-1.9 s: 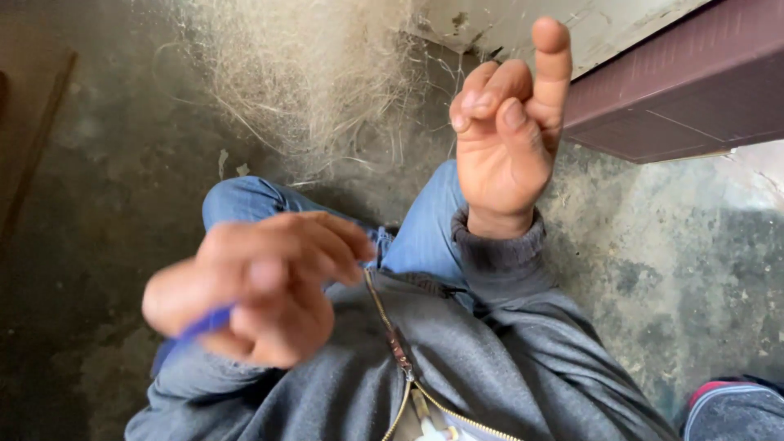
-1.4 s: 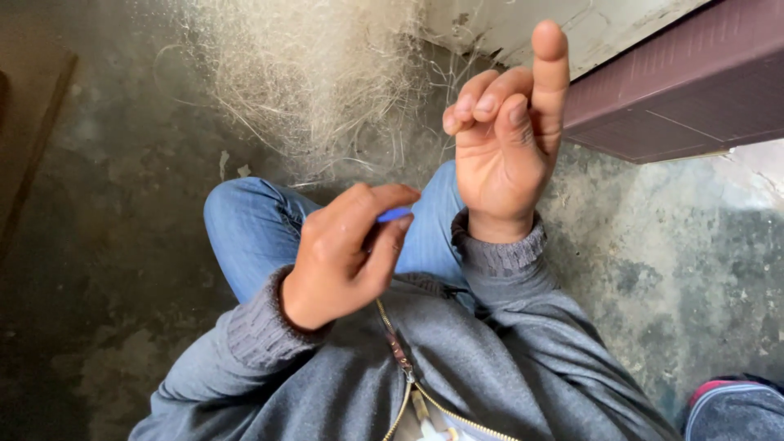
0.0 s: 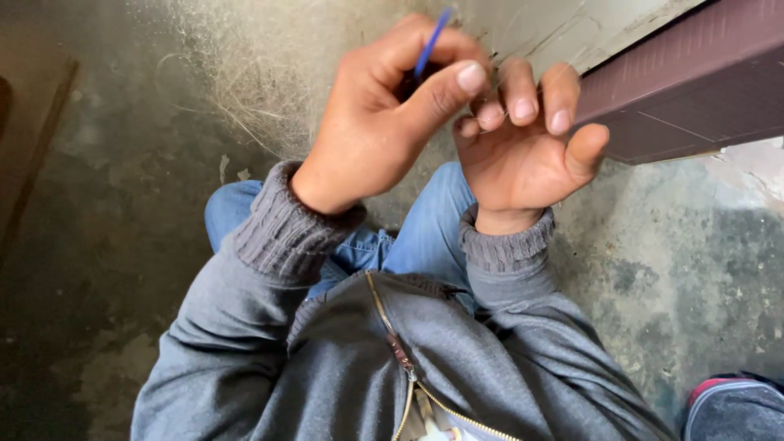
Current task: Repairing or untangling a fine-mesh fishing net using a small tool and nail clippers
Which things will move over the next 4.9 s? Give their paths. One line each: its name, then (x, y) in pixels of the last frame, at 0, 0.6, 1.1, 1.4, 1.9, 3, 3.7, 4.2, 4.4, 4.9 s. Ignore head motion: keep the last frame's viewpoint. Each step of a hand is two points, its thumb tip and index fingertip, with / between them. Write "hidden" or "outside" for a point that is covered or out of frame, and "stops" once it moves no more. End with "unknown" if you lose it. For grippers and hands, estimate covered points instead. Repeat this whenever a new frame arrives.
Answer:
blue plastic netting needle: (426, 51) (366, 64) (386, 78) (378, 99) (415, 254) (382, 140) (337, 180) (482, 210) (490, 215) (459, 241)
translucent fine-mesh fishing net: (288, 67) (287, 51) (283, 62) (292, 64) (324, 73) (312, 73) (311, 67) (319, 72) (320, 70) (321, 85)
left hand: (468, 67)/(470, 68) (416, 83)/(414, 94) (435, 94)/(434, 105) (423, 106)/(423, 123) (437, 219)/(421, 169) (435, 150)/(426, 161) (389, 175)/(383, 139) (492, 181)/(501, 137) (490, 177)/(505, 149) (458, 200)/(465, 188)
right hand: (598, 134)/(559, 131) (634, 121)/(593, 116) (654, 140)/(597, 130) (642, 167)/(585, 139) (619, 171)/(571, 123) (685, 142)/(614, 140) (692, 162)/(625, 136) (628, 160)/(590, 122) (621, 157)/(594, 117) (582, 137)/(597, 117)

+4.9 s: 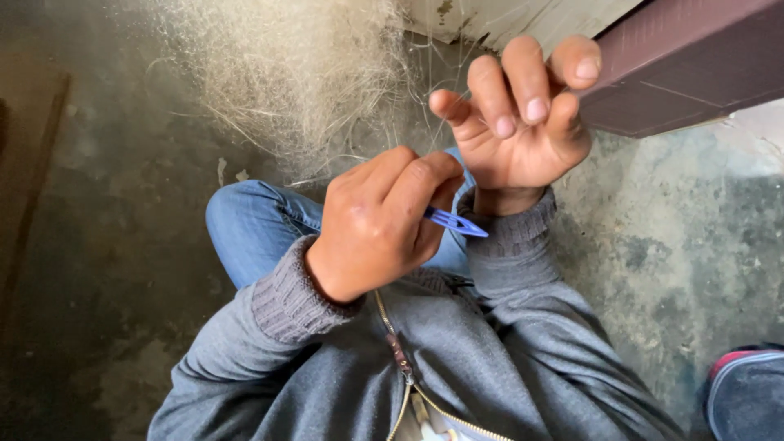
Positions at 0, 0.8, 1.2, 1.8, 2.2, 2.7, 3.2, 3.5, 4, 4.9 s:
blue plastic netting needle: (451, 222) (454, 260) (503, 250) (410, 38) (418, 30) (373, 74) (425, 155) (505, 65) (478, 72) (500, 158)
translucent fine-mesh fishing net: (296, 71) (299, 80) (309, 91) (325, 65) (323, 29) (338, 2) outside outside (353, 8) (376, 9)
left hand: (447, 180)/(453, 167) (450, 217)/(462, 211) (490, 211)/(509, 203) (444, 59)/(455, 21) (462, 59)/(456, 66) (408, 96)/(411, 89) (465, 125)/(460, 109) (497, 40)/(520, 4) (480, 46)/(497, 37) (510, 108)/(513, 103)
right hand: (569, 105)/(582, 81) (548, 98)/(541, 88) (574, 80)/(554, 69) (576, 54)/(580, 38) (608, 9)/(621, 10) outside/(596, 3) outside/(600, 13) (652, 15)/(603, 32) (585, 0)/outside outside/(597, 1)

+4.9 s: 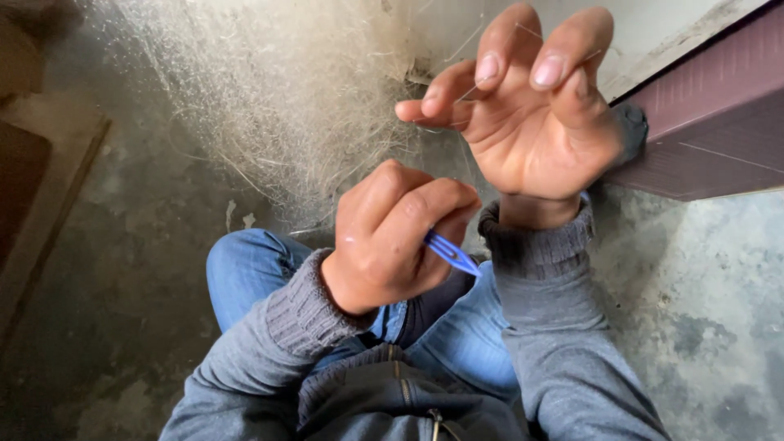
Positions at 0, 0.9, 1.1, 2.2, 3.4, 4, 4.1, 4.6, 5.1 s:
blue plastic netting needle: (450, 252) (434, 217) (430, 221) (447, 254) (451, 258) (443, 239) (424, 229) (379, 248) (451, 200)
translucent fine-mesh fishing net: (288, 88) (283, 111) (282, 111) (275, 122) (282, 121) (285, 123) (285, 123) (282, 115) (273, 122)
left hand: (463, 194)/(466, 189) (425, 175)/(443, 168) (426, 179)/(440, 170) (453, 213)/(462, 195) (458, 216)/(464, 198) (458, 222)/(445, 181) (440, 238)/(418, 185) (365, 231)/(395, 207) (463, 205)/(447, 130)
right hand: (571, 79)/(551, 82) (538, 84)/(520, 87) (539, 91)/(511, 94) (495, 142)/(519, 102) (475, 151)/(517, 103) (482, 151)/(516, 97) (482, 152)/(515, 98) (472, 154)/(509, 108) (460, 163)/(481, 118)

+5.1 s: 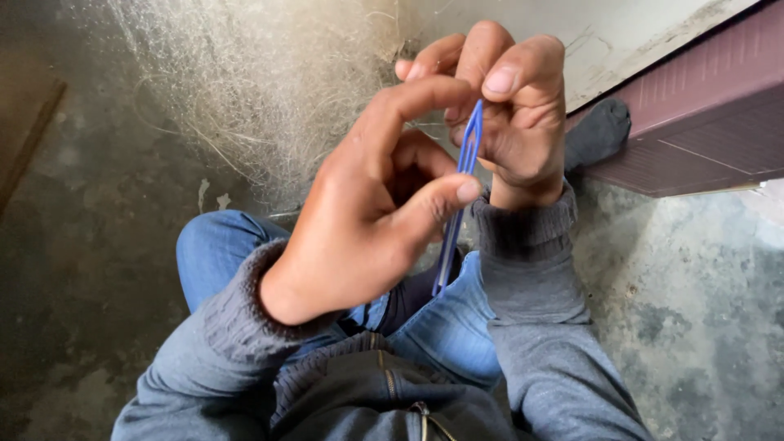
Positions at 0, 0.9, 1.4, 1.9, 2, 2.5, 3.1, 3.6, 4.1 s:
blue plastic netting needle: (463, 178) (470, 200) (463, 150) (403, 142) (394, 250) (475, 306) (472, 113) (442, 130) (482, 226)
translucent fine-mesh fishing net: (272, 80) (263, 82) (259, 75) (248, 51) (275, 56) (278, 82) (233, 62) (242, 53) (283, 68)
left hand: (476, 183)/(464, 101) (489, 204)/(455, 81) (472, 146)/(443, 98) (407, 153)/(422, 109) (401, 225)/(422, 185) (465, 341)/(502, 332) (425, 123)/(432, 104) (392, 141)/(404, 127) (424, 251)/(459, 244)
right hand: (474, 138)/(501, 90) (444, 113)/(492, 64) (464, 128)/(505, 87) (466, 118)/(507, 86) (473, 117)/(515, 79) (528, 115)/(555, 47) (481, 163)/(536, 57) (533, 131)/(576, 61) (620, 165)/(668, 85)

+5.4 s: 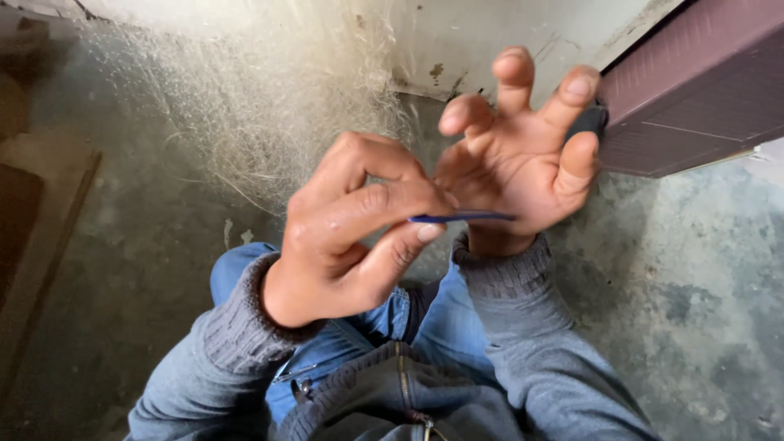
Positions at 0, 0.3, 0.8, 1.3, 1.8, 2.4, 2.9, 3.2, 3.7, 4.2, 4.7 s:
blue plastic netting needle: (459, 217) (379, 165) (77, 258) (393, 143) (434, 27) (357, 90) (320, 91) (200, 181) (202, 225) (652, 5) (507, 77)
translucent fine-mesh fishing net: (276, 86) (198, 41) (258, 102) (287, 59) (266, 31) (254, 38) (249, 38) (278, 56) (285, 65) (236, 44) (244, 46)
left hand: (432, 221)/(447, 208) (348, 195)/(369, 165) (190, 270)/(203, 220) (410, 156)/(399, 136) (474, 40)/outside (397, 98)/(401, 100) (362, 95)/(362, 76) (253, 167)/(257, 138) (278, 256)/(286, 199) (561, 212)/(584, 199) (499, 55)/(507, 52)
right hand: (586, 138)/(572, 93) (540, 154)/(484, 126) (508, 151)/(477, 115) (552, 119)/(540, 81) (557, 101)/(522, 91) (603, 112)/(543, 87) (597, 128)/(511, 116) (593, 113)/(516, 90) (548, 109)/(522, 83) (479, 94)/(488, 78) (507, 42)/(476, 71)

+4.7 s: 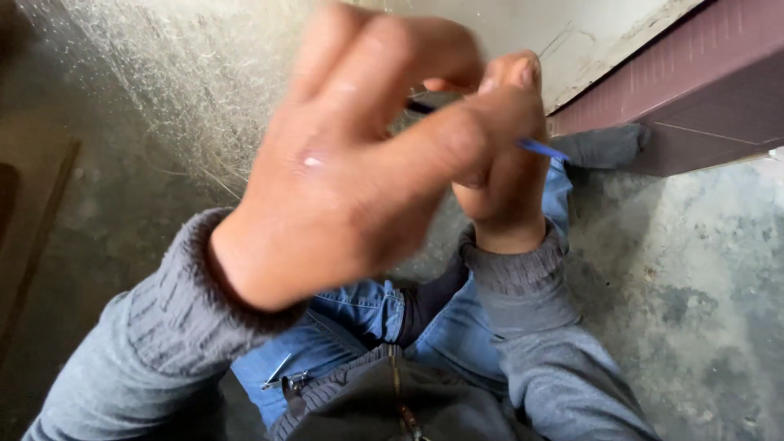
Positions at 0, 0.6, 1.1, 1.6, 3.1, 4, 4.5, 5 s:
blue plastic netting needle: (521, 143) (428, 82) (458, 140) (373, 200) hidden (338, 221) (296, 169) (343, 189)
translucent fine-mesh fishing net: (208, 71) (196, 78) (212, 75) (231, 54) (292, 84) (261, 91) (274, 83) (275, 98)
left hand: (513, 119)/(522, 111) (417, 85)/(402, 90) (429, 118)/(439, 124) (375, 210)/(397, 193) (61, 103)/(116, 105) (363, 241)/(380, 235) (341, 197)/(356, 202) (338, 218)/(359, 201)
right hand: (520, 72)/(481, 99) (516, 82)/(489, 119) (513, 85)/(486, 127) (532, 117)/(503, 118) (645, 209)/(543, 162) (643, 211)/(519, 165) (651, 196)/(519, 164) (459, 156)/(495, 136)

